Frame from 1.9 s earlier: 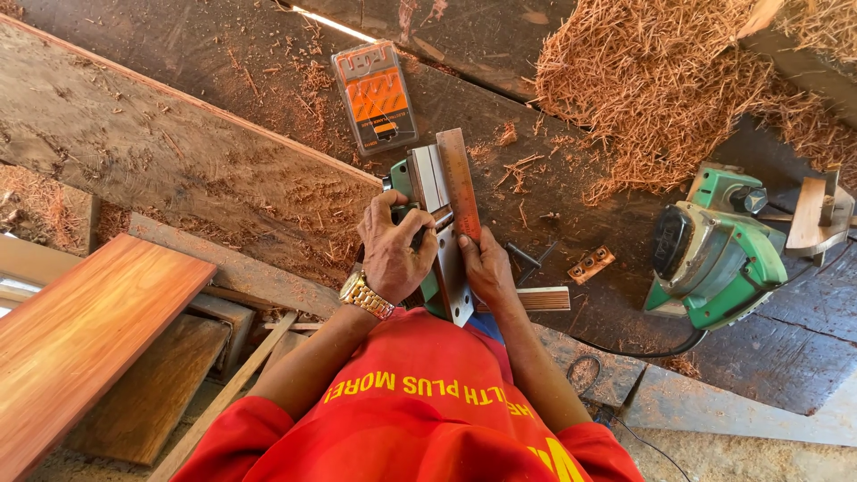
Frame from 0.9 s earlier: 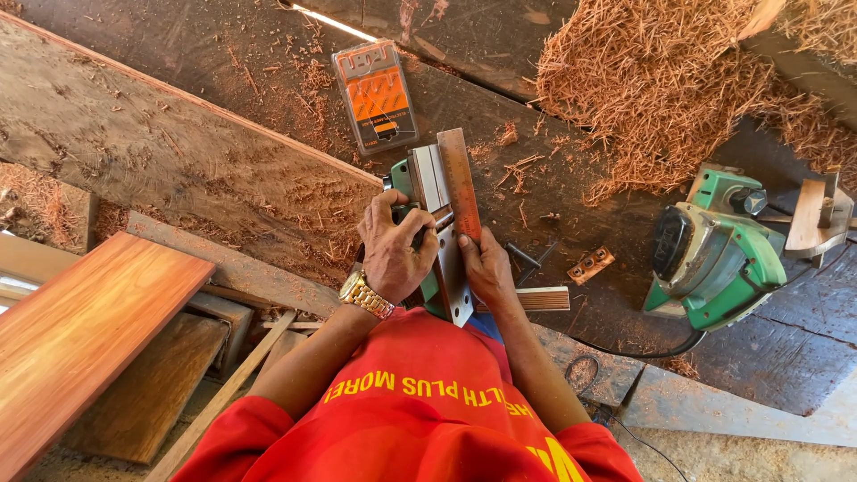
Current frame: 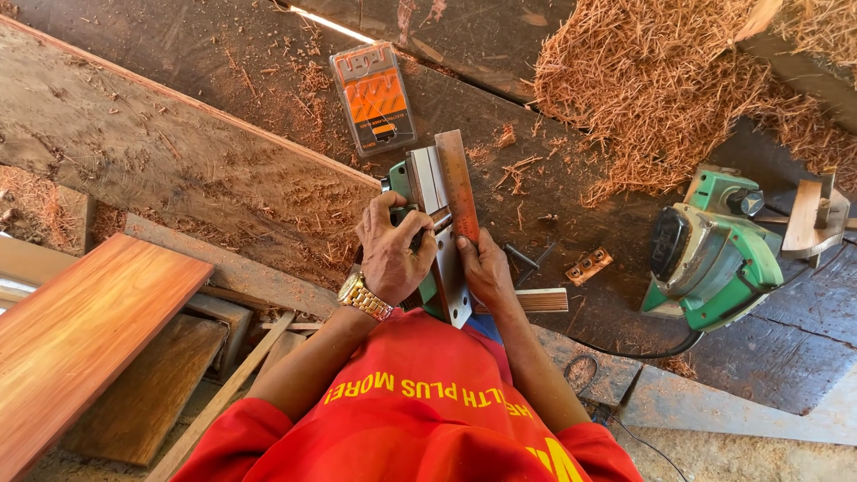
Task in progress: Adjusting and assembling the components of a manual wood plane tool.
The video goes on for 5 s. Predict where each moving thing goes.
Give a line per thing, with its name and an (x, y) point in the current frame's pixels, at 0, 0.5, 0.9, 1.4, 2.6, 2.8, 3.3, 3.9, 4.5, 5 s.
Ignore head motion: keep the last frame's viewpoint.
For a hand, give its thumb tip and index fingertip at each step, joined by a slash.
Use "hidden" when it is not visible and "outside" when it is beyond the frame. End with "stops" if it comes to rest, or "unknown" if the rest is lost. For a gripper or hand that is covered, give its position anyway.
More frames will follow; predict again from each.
try square with rusty blade and striped handle: (463, 214) (463, 214) (456, 218) (449, 218) stops
right hand: (461, 237)/(464, 241) (462, 237)/(464, 240) (453, 250)/(461, 255) (447, 250)/(451, 252) stops

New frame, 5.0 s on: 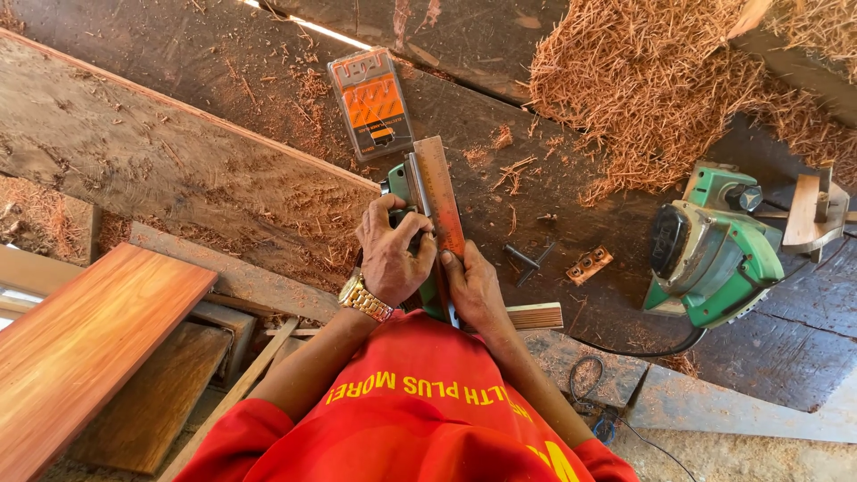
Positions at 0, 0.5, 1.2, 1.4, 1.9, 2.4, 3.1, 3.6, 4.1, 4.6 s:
try square with rusty blade and striped handle: (447, 222) (447, 222) (447, 221) (456, 220) (465, 218) stops
right hand: (447, 252)/(450, 255) (446, 252)/(448, 257) (445, 251)/(448, 256) (452, 250)/(453, 256) (461, 241)/(466, 246) (461, 241)/(465, 244) (460, 242)/(465, 245) (461, 240)/(463, 238) stops

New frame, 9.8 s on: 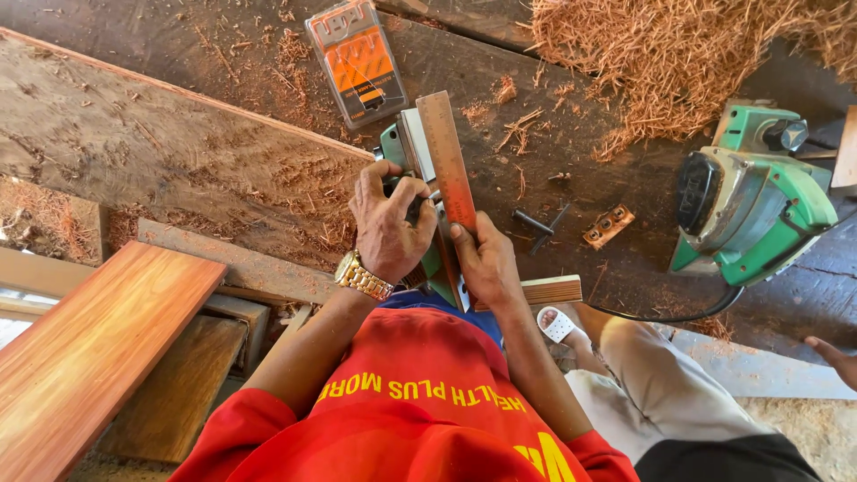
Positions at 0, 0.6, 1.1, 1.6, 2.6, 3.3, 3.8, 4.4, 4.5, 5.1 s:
right hand: (455, 225)/(458, 224) (451, 223)/(459, 225) (451, 223)/(458, 227) (451, 223)/(457, 224) (451, 223)/(456, 224) (450, 222)/(455, 223) (451, 217)/(459, 218) (457, 217)/(473, 192) (455, 219)/(468, 197) (451, 223)/(460, 200)

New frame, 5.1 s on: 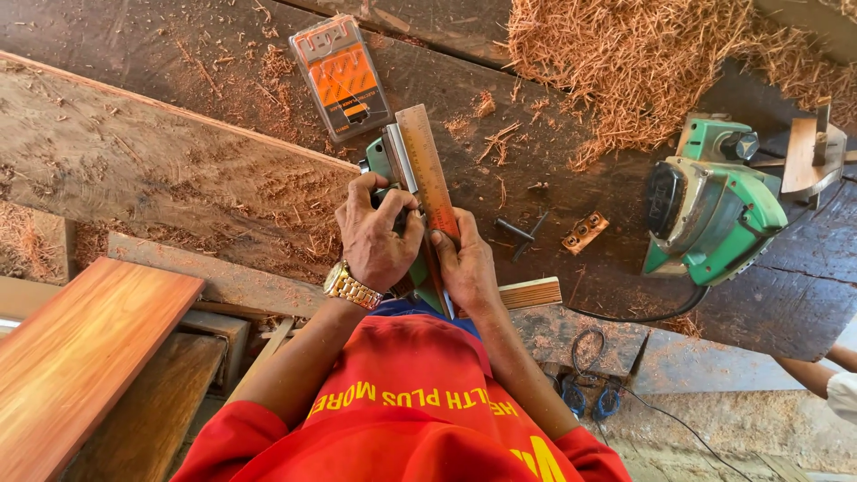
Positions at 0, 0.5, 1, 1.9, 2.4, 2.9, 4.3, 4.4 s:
try square with rusty blade and striped handle: (437, 201) (433, 201) (436, 203) (435, 205) (433, 204) (434, 203) (513, 54) (513, 54)
left hand: (414, 218)/(411, 203) (413, 216)/(410, 203) (416, 218)/(412, 205) (417, 222)/(412, 208) (414, 219)/(409, 205) (414, 217)/(410, 204) (418, 215)/(383, 167) (417, 214)/(380, 166)
right hand: (436, 232)/(444, 210) (435, 232)/(442, 208) (437, 234)/(442, 207) (437, 238)/(443, 209) (435, 234)/(441, 206) (435, 234)/(442, 202) (522, 70)/(538, 61) (529, 103)/(532, 91)

